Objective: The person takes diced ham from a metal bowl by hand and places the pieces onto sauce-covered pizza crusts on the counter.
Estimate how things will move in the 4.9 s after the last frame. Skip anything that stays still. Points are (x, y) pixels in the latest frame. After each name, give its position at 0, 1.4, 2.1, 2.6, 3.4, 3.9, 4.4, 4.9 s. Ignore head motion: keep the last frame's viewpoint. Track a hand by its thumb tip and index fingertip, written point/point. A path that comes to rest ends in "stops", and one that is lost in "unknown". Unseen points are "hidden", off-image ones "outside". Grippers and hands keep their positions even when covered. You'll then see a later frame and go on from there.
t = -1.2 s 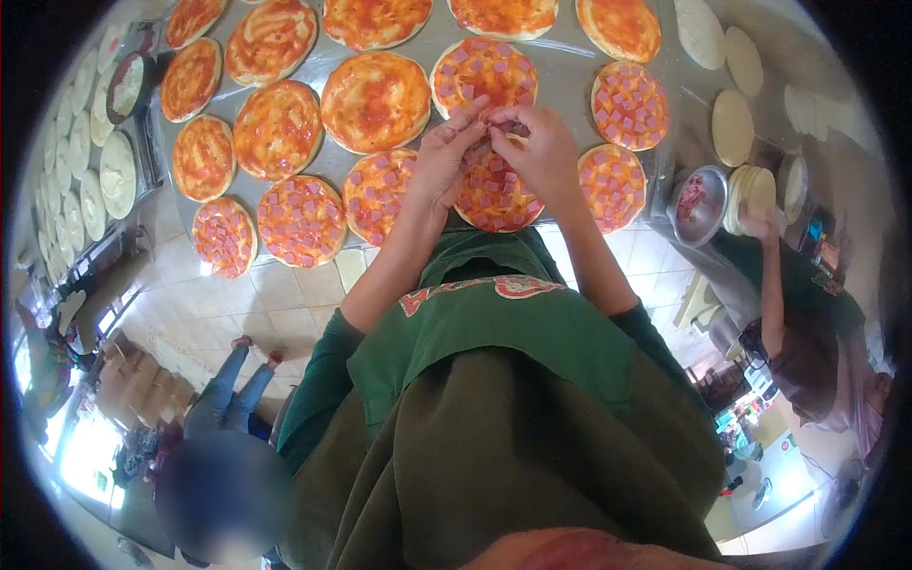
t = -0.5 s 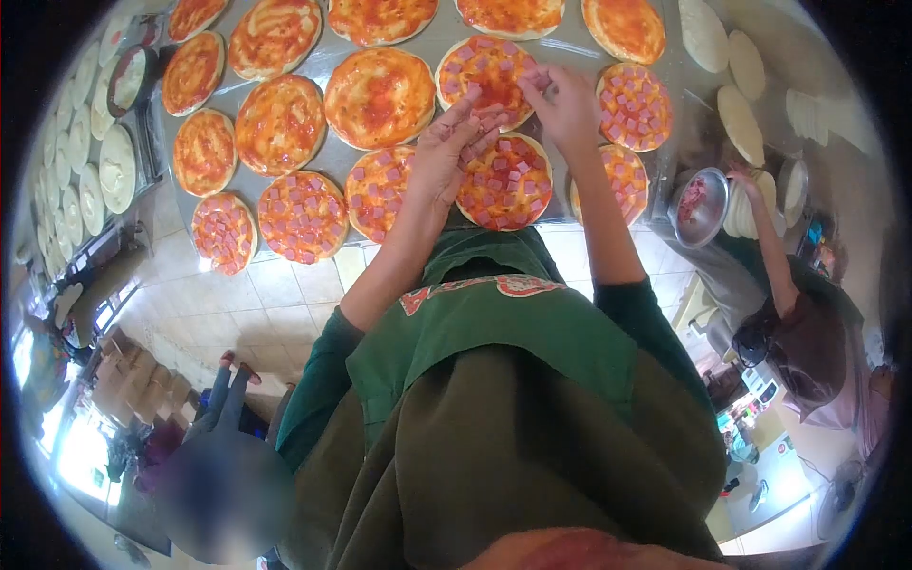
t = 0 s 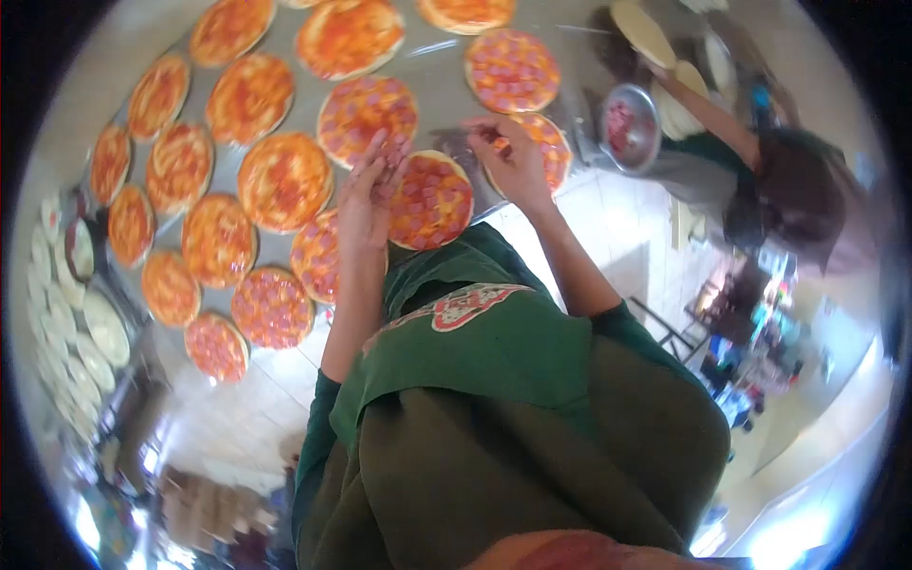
handful of diced ham: hidden (648, 128) (637, 124) (651, 136) (642, 127) (648, 129) (573, 138) (426, 203)
left hand: (379, 157)/(384, 133) (647, 143)/(657, 116) (633, 132)/(643, 105) (639, 116)/(650, 122) (634, 110)/(643, 110) (645, 112)/(649, 107) (565, 110)/(575, 107) (420, 184)/(429, 177)
right hand: (476, 139)/(472, 123) (650, 139)/(646, 139) (634, 130)/(636, 123) (672, 142)/(668, 136) (663, 143)/(656, 136) (657, 137)/(658, 129) (612, 142)/(606, 131) (441, 181)/(439, 169)

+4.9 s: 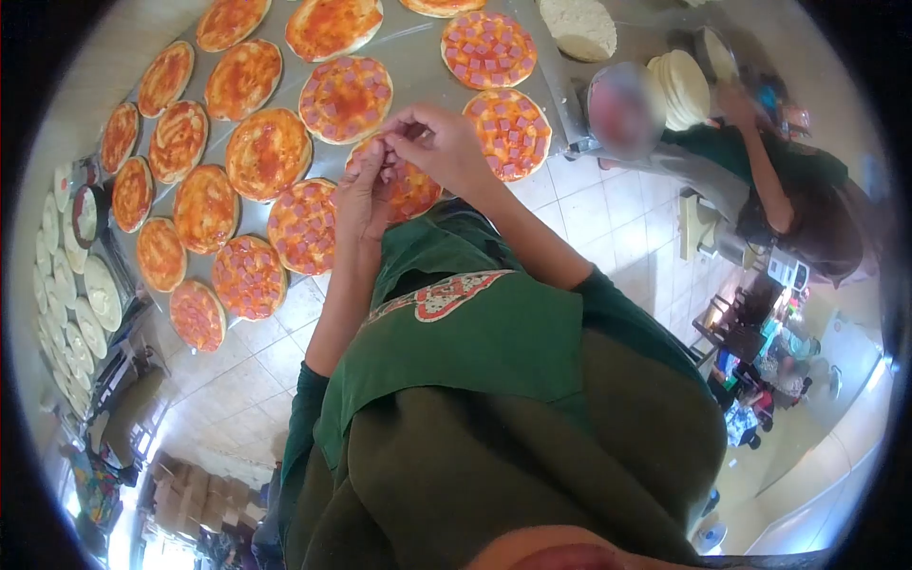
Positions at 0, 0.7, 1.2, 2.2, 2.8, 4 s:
handful of diced ham: (385, 164) (361, 170) (326, 181) (343, 149) (314, 161) (340, 148)
left hand: (378, 144)/(389, 138) (343, 150)/(358, 149) (306, 169)/(317, 161) (328, 136)/(337, 130) (300, 156)/(305, 140) (319, 130)/(332, 114)
right hand: (394, 137)/(393, 126) (367, 132)/(372, 115) (345, 108)/(323, 98) (348, 127)/(348, 119) (352, 95)/(360, 83) (344, 132)/(337, 121)

